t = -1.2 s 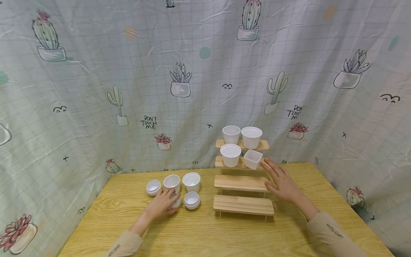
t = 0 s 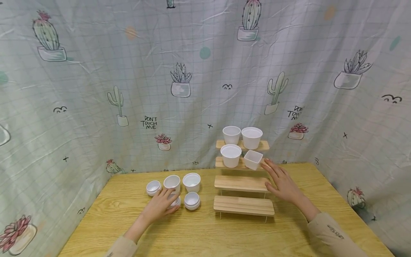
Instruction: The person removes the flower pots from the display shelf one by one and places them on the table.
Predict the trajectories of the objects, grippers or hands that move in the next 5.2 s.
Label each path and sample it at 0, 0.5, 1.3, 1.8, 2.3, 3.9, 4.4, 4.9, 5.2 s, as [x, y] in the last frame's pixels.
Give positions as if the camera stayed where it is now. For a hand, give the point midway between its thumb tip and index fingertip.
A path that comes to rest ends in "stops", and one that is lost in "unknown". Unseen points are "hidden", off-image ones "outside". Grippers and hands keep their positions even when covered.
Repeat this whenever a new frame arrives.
left hand: [179, 200] [185, 199] [205, 201] [217, 195] [229, 183] [238, 152] [240, 152] stops

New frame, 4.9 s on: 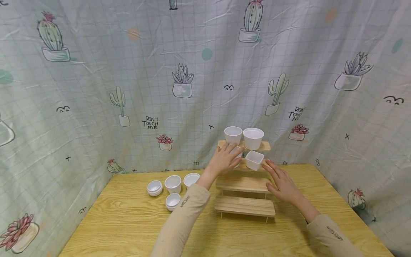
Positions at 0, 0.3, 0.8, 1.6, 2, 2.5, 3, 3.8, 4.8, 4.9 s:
round white flower pot: [235, 156] [235, 157] [235, 156] [232, 159] [230, 162] [228, 169] [221, 177] [208, 180] [191, 185] [187, 186]
left hand: [241, 153] [241, 155] [240, 155] [240, 160] [238, 165] [236, 172] [229, 180] [217, 183] [197, 186] [195, 187]

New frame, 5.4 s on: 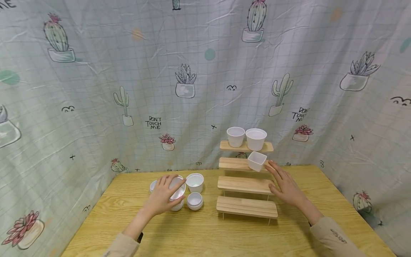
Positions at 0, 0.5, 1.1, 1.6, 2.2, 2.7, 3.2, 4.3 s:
round white flower pot: [176, 189] [162, 190] [155, 195] [154, 198] stops
left hand: [183, 189] [170, 190] [163, 193] stops

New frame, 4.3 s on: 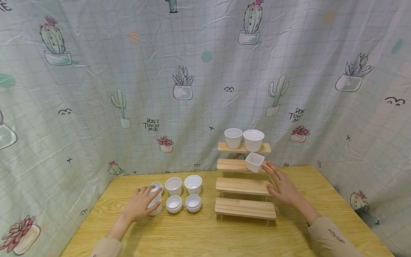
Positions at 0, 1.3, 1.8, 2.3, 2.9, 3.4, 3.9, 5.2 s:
left hand: [159, 197] [191, 197] [209, 192] [217, 191] [225, 187] [242, 173] [254, 166] [263, 164]
right hand: [265, 177] [265, 177] [265, 177] [266, 178] [263, 194] stops

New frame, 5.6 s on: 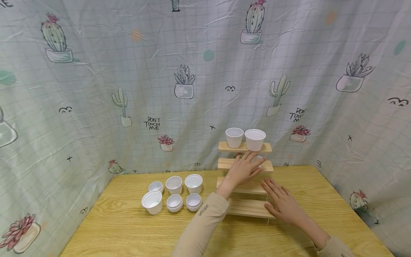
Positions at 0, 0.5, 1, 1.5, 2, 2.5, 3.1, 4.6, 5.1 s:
square white flower pot: [258, 162] [257, 162] [255, 164] [251, 166] [244, 170] [235, 178] [219, 192] [177, 213] [158, 219]
left hand: [263, 164] [262, 165] [261, 166] [259, 168] [252, 173] [243, 181] [227, 195] [184, 215] [165, 219]

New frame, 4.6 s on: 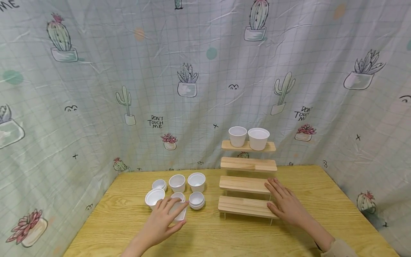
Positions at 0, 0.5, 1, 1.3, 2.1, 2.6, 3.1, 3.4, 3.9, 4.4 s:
square white flower pot: [179, 211] [160, 217] [153, 216] [152, 217] [154, 219] [155, 219] [156, 221] [156, 221] [156, 221] hidden
left hand: [186, 213] [168, 217] [159, 218] [158, 218] [159, 219] [160, 220] [160, 220] [160, 220] [163, 220] [172, 218]

